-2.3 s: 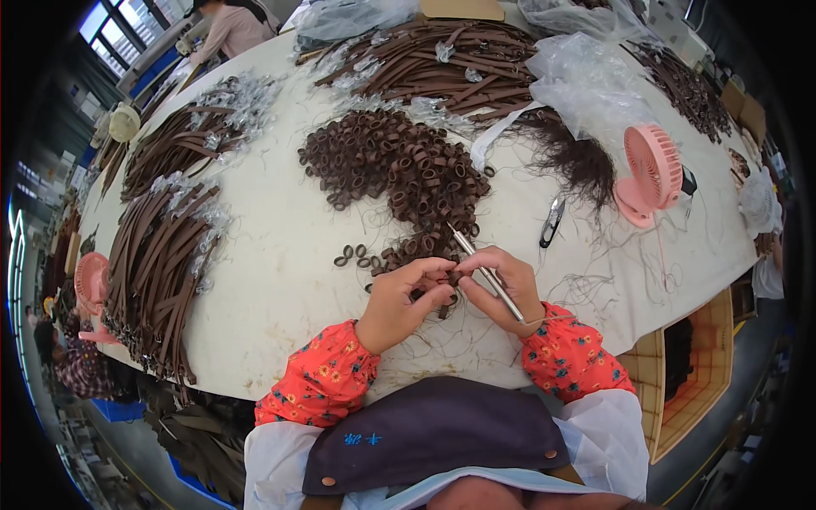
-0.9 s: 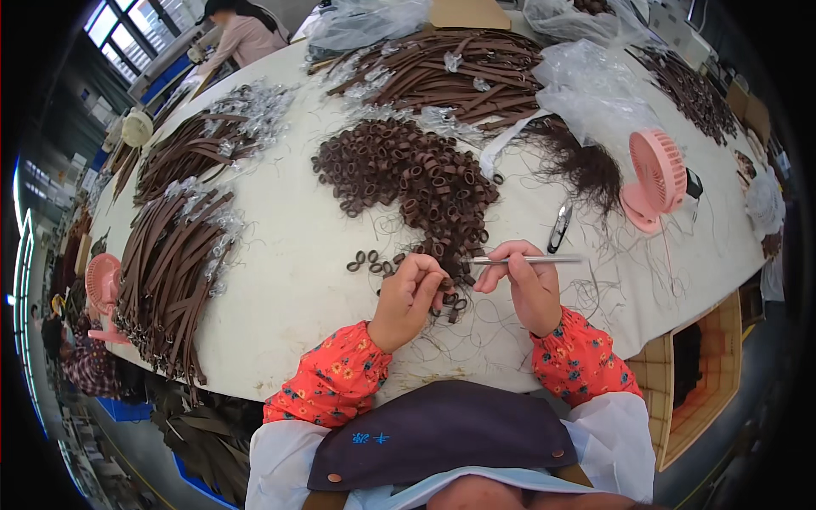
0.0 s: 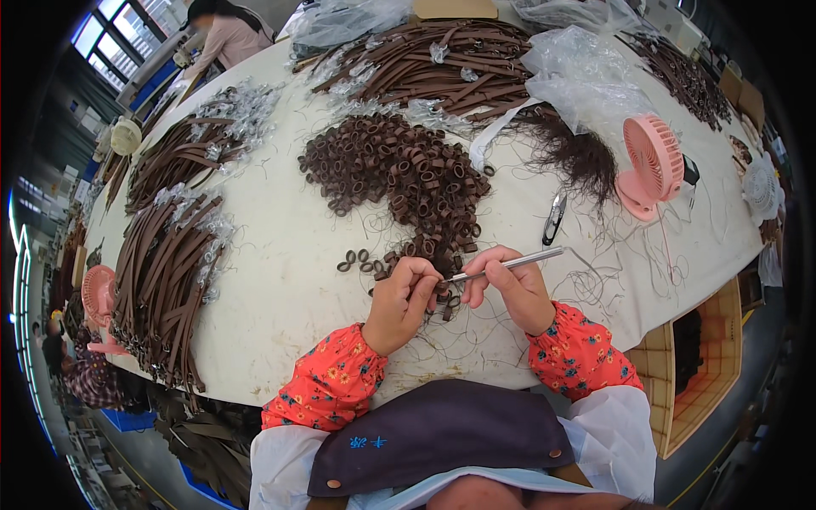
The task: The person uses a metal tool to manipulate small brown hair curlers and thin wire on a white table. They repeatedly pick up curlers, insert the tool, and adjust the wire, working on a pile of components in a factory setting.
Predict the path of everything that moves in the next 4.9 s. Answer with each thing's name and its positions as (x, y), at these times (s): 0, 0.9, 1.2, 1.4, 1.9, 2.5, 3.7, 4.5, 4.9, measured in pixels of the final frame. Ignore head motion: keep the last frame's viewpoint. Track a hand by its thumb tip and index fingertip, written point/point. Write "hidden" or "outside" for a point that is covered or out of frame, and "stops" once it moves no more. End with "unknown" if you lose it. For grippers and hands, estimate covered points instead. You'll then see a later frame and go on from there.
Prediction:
silver pen-shaped metal tool: (506, 264) (509, 266) (505, 267) (507, 268) (496, 275) (522, 269) (516, 270) (524, 257) (517, 263)
small brown loop: (440, 283) (441, 286) (442, 285) (441, 284) (455, 275) (442, 272) (438, 271) hidden hidden
left hand: (430, 279)/(431, 276) (431, 277)/(433, 276) (433, 280)/(434, 278) (432, 280)/(434, 277) (442, 283)/(443, 269) (432, 273)/(433, 274) (428, 269)/(433, 272) (440, 305)/(450, 291) (439, 298)/(444, 285)
right hand: (494, 265)/(471, 271) (496, 264)/(475, 274) (488, 269)/(468, 275) (488, 272)/(471, 272) (465, 283)/(471, 255) (503, 269)/(486, 261) (501, 268)/(484, 271) (508, 252)/(489, 254) (497, 260)/(482, 258)

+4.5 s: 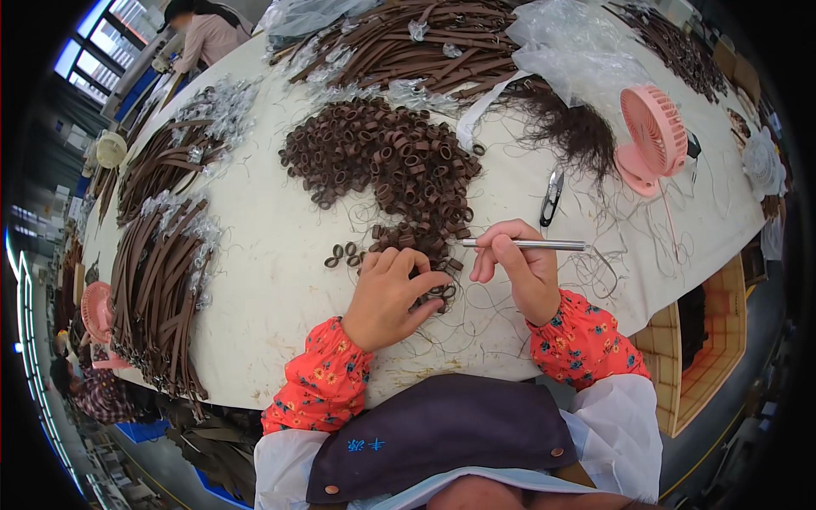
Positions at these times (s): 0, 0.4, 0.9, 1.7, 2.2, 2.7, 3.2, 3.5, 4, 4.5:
silver pen-shaped metal tool: (520, 244) (512, 250) (484, 276) (479, 281) (510, 252) (506, 257) (478, 284) (508, 254) (501, 258) (478, 276)
left hand: (434, 297)/(443, 282) (433, 289)/(436, 275) (447, 295)/(437, 287) (438, 282)/(442, 274) (424, 274)/(428, 270) (426, 275)/(428, 270) (427, 273)/(431, 269) (421, 271)/(425, 267) (422, 272)/(426, 269) (434, 279)/(434, 273)
right hand: (501, 239)/(482, 241) (491, 248)/(475, 246) (461, 280)/(457, 264) (457, 289)/(457, 273) (495, 253)/(473, 263) (487, 260)/(467, 268) (452, 289)/(452, 264) (493, 253)/(470, 260) (482, 261)/(462, 267) (455, 284)/(454, 253)

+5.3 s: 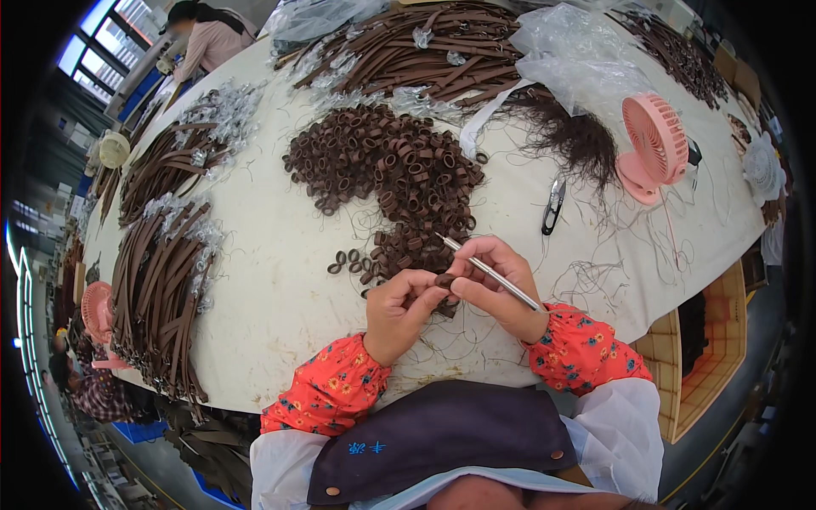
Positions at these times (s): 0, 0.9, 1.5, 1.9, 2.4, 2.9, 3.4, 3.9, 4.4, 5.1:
silver pen-shaped metal tool: (492, 274) (508, 273) (526, 255) (524, 255) (481, 285) (483, 287) (511, 263) (504, 268) (473, 290) (500, 266)
left hand: (440, 290)/(439, 282) (430, 281)/(429, 280) (412, 270)/(423, 256) (431, 292)/(445, 280) (440, 291)/(444, 280) (438, 287)/(444, 281) (425, 277)/(428, 275) (426, 277)/(428, 275) (431, 280)/(435, 276) (424, 276)/(427, 274)
right hand: (461, 285)/(460, 255) (490, 274)/(471, 274) (508, 251)/(487, 254) (506, 251)/(485, 253) (458, 289)/(455, 272) (464, 291)/(461, 274) (491, 267)/(472, 267) (484, 272)/(467, 278) (451, 300)/(448, 273) (481, 269)/(462, 274)

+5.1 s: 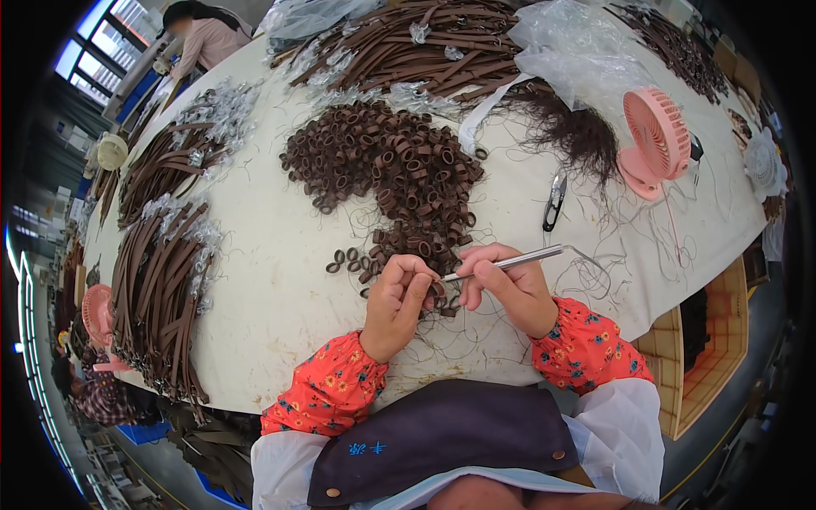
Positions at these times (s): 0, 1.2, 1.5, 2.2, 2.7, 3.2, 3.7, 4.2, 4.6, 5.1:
silver pen-shaped metal tool: (501, 264) (486, 273) (520, 257) (503, 272) (518, 253) (509, 256) (485, 279) (482, 284) (485, 286) (484, 290)
small brown loop: (436, 283) (444, 276) (432, 267) (436, 272) (436, 268) hidden hidden hidden hidden hidden
left hand: (424, 274)/(427, 272) (435, 280)/(436, 274) (426, 272)/(427, 267) (432, 276)/(432, 274) (429, 274)/(431, 273) (411, 276)/(414, 260) (439, 292)/(440, 270) (443, 294)/(440, 274) (442, 292)/(446, 271) (431, 290)/(440, 281)
right hand: (482, 268)/(463, 272) (457, 286)/(455, 253) (501, 261)/(481, 251) (482, 278)/(468, 272) (497, 253)/(481, 246) (486, 256)/(474, 246) (462, 284)/(460, 265) (460, 290)/(457, 267) (466, 284)/(464, 269) (464, 289)/(462, 275)

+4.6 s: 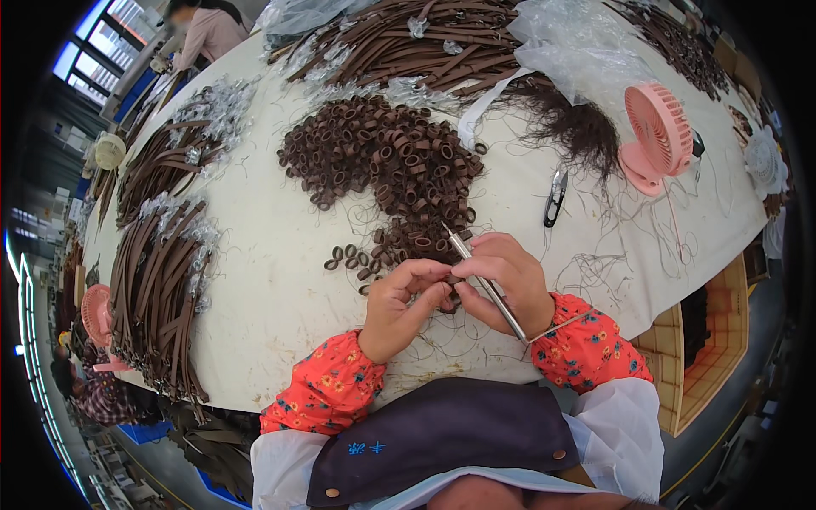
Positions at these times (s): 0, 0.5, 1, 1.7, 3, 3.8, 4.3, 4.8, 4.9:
silver pen-shaped metal tool: (486, 283) (485, 287) (487, 276) (508, 259) (502, 265) (488, 264) (521, 251) (511, 262) (508, 263)
small brown loop: (454, 279) (452, 283) (440, 281) (440, 284) (437, 283) (449, 277) (429, 263) (436, 269) (436, 269)
left hand: (442, 289)/(446, 268) (431, 287)/(440, 277) (427, 277)/(431, 273) (427, 280)/(427, 275) (425, 273)/(427, 271) (442, 283)/(443, 265) (422, 270)/(422, 265) (428, 274)/(429, 274) (429, 273)/(430, 274)
right hand: (467, 281)/(465, 266) (464, 286)/(462, 272) (467, 280)/(464, 259) (490, 261)/(472, 273) (485, 269)/(465, 270) (461, 282)/(459, 246) (503, 252)/(482, 247) (495, 265)/(474, 264) (494, 266)/(473, 264)

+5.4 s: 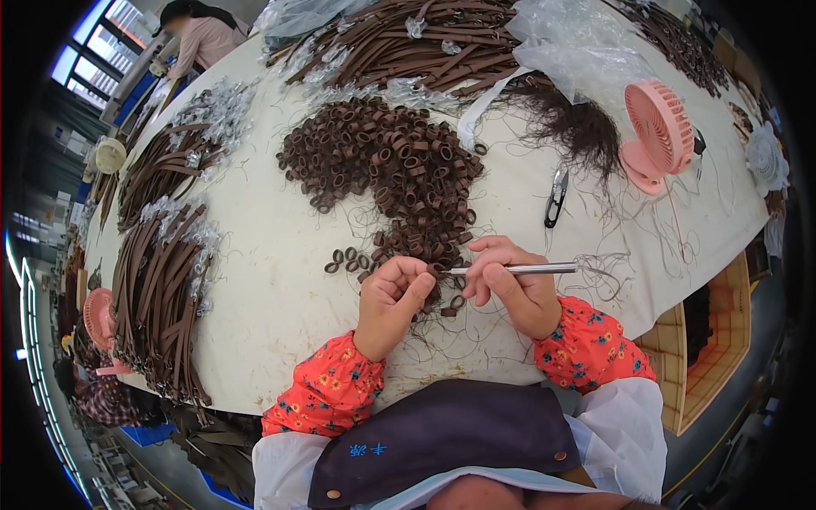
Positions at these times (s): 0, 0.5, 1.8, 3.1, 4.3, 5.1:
silver pen-shaped metal tool: (510, 269) (527, 251) (478, 292) (474, 285) (504, 266) (472, 283)
right hand: (491, 272)/(474, 273) (511, 245)/(490, 246) (462, 294)/(457, 280) (456, 294)/(452, 271) (485, 269)/(471, 266) (457, 297)/(449, 273)

